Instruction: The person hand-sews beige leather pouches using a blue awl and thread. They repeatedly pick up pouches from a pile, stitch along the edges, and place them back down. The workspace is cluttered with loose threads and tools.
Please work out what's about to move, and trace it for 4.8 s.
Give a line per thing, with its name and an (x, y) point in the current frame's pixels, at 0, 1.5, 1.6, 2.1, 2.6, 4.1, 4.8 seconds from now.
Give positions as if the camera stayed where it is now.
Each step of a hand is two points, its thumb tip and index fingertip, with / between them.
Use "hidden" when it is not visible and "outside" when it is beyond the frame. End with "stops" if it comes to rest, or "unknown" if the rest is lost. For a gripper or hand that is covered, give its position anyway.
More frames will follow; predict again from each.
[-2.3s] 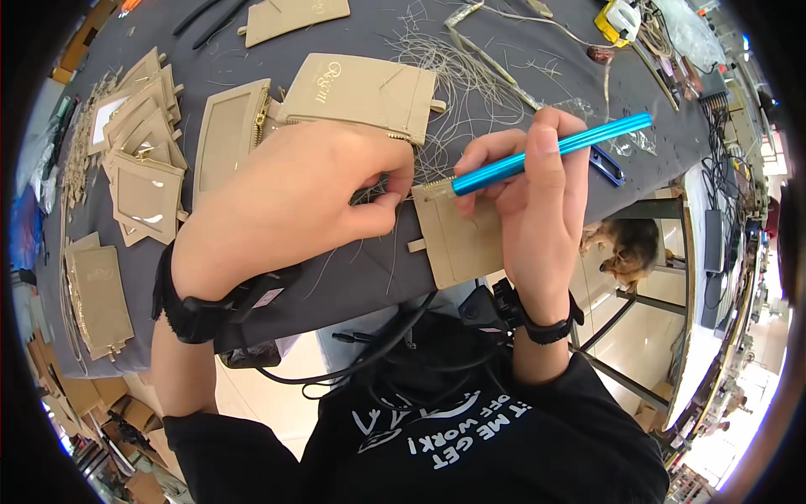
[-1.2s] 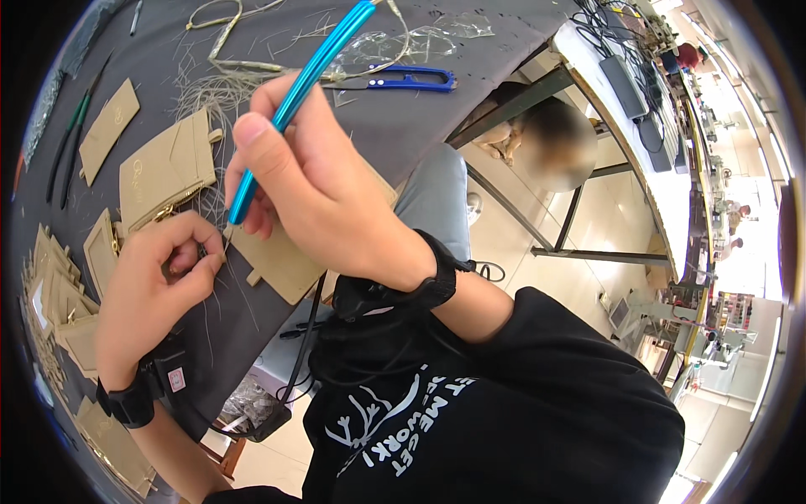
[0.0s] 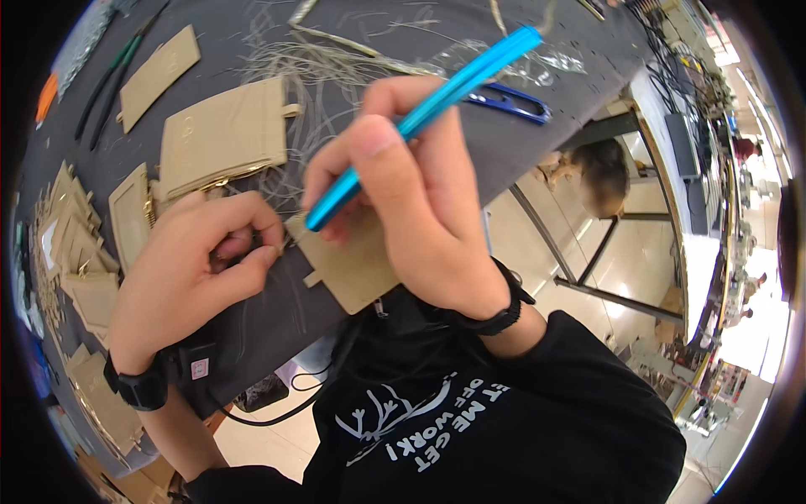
blue pen-shaped awl tool: (413, 123) (388, 164) (388, 164) (388, 167) (398, 163) (668, 229) (443, 106)
beige leather zip pouch: (355, 252) (338, 245) (339, 245) (339, 247) (340, 247) (402, 132) (363, 152)
left hand: (266, 264)/(258, 250) (266, 276)/(266, 260) (265, 276)/(266, 259) (266, 275)/(263, 260) (264, 278)/(263, 263) (334, 182)/(347, 120) (293, 215)/(287, 189)
right hand: (368, 124)/(358, 124) (393, 126)/(382, 123) (393, 127)/(384, 124) (393, 127)/(387, 130) (411, 120)/(389, 122) (706, 195)/(697, 179) (455, 57)/(423, 54)

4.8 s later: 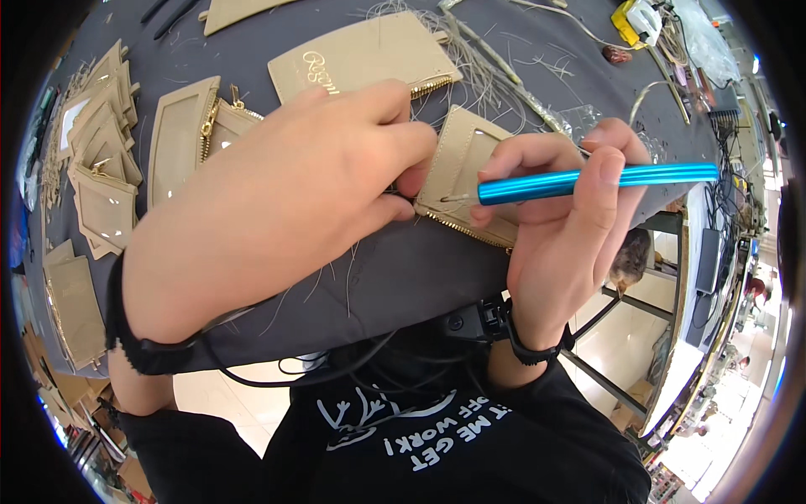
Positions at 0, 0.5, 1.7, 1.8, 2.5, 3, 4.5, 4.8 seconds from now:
blue pen-shaped awl tool: (586, 180) (569, 174) (580, 183) (577, 181) (563, 175) (605, 217) (668, 286) (683, 303)
beige leather zip pouch: (485, 179) (498, 180) (499, 170) (498, 170) (503, 168) (74, 310) stops
beige leather zip pouch: (181, 141) (181, 141) (181, 141) (181, 141) (181, 141) (181, 141) (135, 151) (360, 215)
left hand: (377, 205)/(386, 178) (382, 195)/(401, 171) (394, 203)/(391, 182) (395, 202)/(391, 181) (404, 215)/(395, 185) (354, 186)/(400, 78) (148, 137)/(119, 166) (312, 172)/(265, 175)
right hand: (623, 150)/(583, 120) (606, 143)/(577, 113) (624, 137)/(573, 123) (617, 134)/(569, 121) (583, 138)/(551, 121) (649, 183)/(605, 166) (698, 270)/(681, 261) (718, 283)/(703, 281)

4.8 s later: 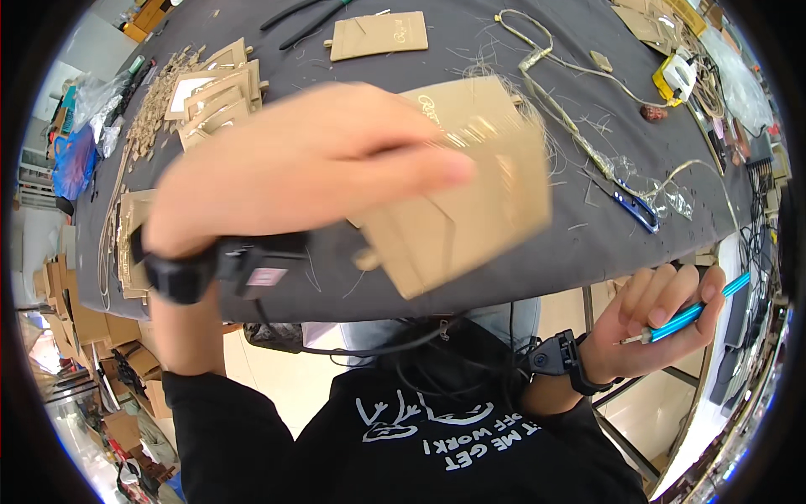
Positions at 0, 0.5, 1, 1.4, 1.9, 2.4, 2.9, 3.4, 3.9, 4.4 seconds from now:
blue pen-shaped awl tool: (690, 314) (623, 266) (562, 203) (591, 233) (602, 257) (600, 256) (596, 252) (582, 234) (547, 211) (517, 205)
beige leather zip pouch: (453, 202) (497, 249) (487, 254) (490, 248) (501, 240) (498, 249) (497, 250) (489, 260) (477, 254) (472, 251)
left hand: (429, 169)/(389, 170) (417, 214)/(426, 186) (405, 224)/(411, 212) (402, 221)/(419, 202) (427, 202)/(439, 180) (427, 209)/(432, 205) (421, 212)/(428, 203) (398, 220)/(418, 204) (397, 218)/(389, 208) (408, 231)/(397, 223)
right hand: (723, 297)/(705, 289) (673, 247)/(636, 221) (605, 179)/(567, 166) (637, 212)/(598, 186) (655, 230)/(620, 213) (653, 231)/(617, 214) (647, 225)/(610, 211) (627, 200)/(586, 184) (592, 186)/(561, 174) (545, 205)/(533, 182)

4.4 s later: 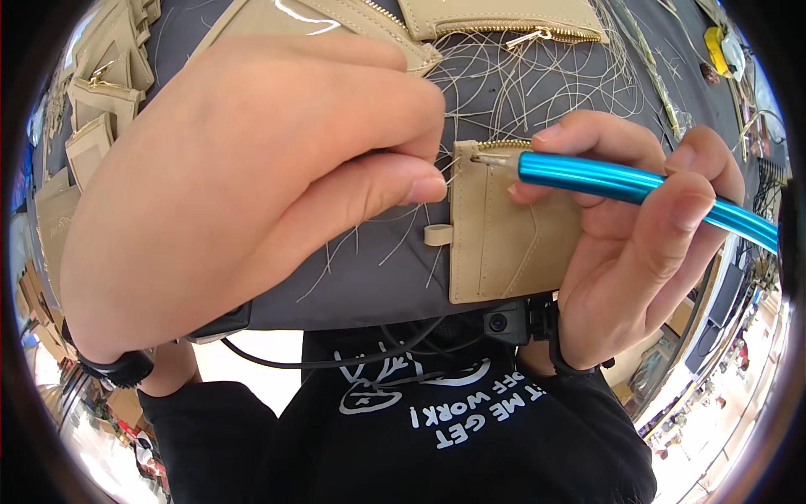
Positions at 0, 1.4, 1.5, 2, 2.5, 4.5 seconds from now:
blue pen-shaped awl tool: (642, 189) (642, 190) (642, 191) (668, 210) (701, 263) (652, 186)
beige leather zip pouch: (519, 224) (515, 225) (515, 225) (518, 223) (552, 201) (553, 132)
left hand: (409, 187)/(388, 174) (386, 197)/(406, 182) (403, 198)/(422, 180) (338, 55)/(357, 38) (471, 167)/(447, 100) (396, 180)/(432, 192)
right hand: (716, 239)/(662, 150) (726, 214)/(666, 151) (724, 230)/(665, 156) (730, 205)/(681, 155) (749, 245)/(728, 217) (750, 186)/(671, 127)

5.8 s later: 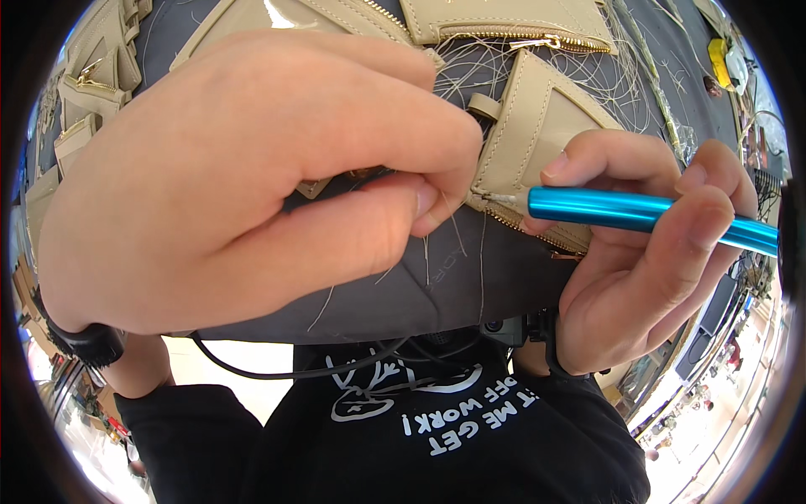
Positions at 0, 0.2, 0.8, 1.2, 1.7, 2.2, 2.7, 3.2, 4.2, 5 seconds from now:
blue pen-shaped awl tool: (652, 214) (653, 214) (740, 280) (728, 309) (719, 321) (703, 323) (713, 287) (719, 301) (651, 210) (666, 237)
beige leather zip pouch: (554, 149) (554, 148) (588, 182) (701, 49) (69, 209) (49, 241) stops
beige leather zip pouch: (302, 20) (302, 20) (302, 20) (302, 20) (302, 20) (294, 60) (713, 239) (552, 170) (484, 221) (497, 220)
left hand: (396, 205)/(425, 218) (336, 190)/(358, 205) (455, 180)/(568, 76) (590, 35)/outside (54, 159)/(67, 206) (288, 70)/(187, 51) (442, 137)/(359, 82) (377, 162)/(407, 37) (300, 158)/(321, 151) (367, 153)/(373, 133)
right hand: (751, 215)/(679, 151) (751, 215)/(679, 151) (766, 287)/(765, 262) (748, 310)/(750, 288) (745, 318)/(739, 300) (731, 323)/(724, 285) (738, 287)/(730, 259) (749, 298)/(743, 271) (734, 237)/(666, 152) (734, 237)/(691, 189)

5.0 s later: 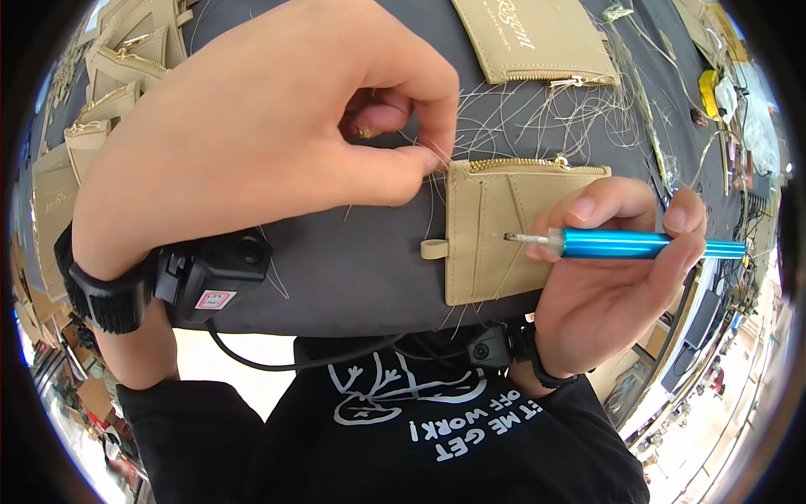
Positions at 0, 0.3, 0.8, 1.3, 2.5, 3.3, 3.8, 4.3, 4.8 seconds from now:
blue pen-shaped awl tool: (645, 246) (643, 247) (642, 237) (641, 218) (640, 241) (619, 200) (616, 200) stops
beige leather zip pouch: (519, 229) (520, 228) (517, 232) (512, 239) (511, 222) (492, 220) (481, 218) stops
left hand: (416, 170)/(421, 154) (419, 153)/(426, 148) (380, 167)/(399, 150) (328, 207)/(360, 207) (385, 159)/(402, 144) (311, 185)/(290, 207) (309, 268)/(286, 283) (309, 273)/(287, 281) (312, 289)/(292, 287)
right hand: (702, 244)/(665, 209) (701, 249)/(665, 207) (697, 221)/(660, 193) (691, 193)/(653, 176) (700, 218)/(660, 188) (691, 201)/(636, 159) (687, 207)/(640, 157) (677, 204)/(631, 154) (683, 203)/(636, 162)

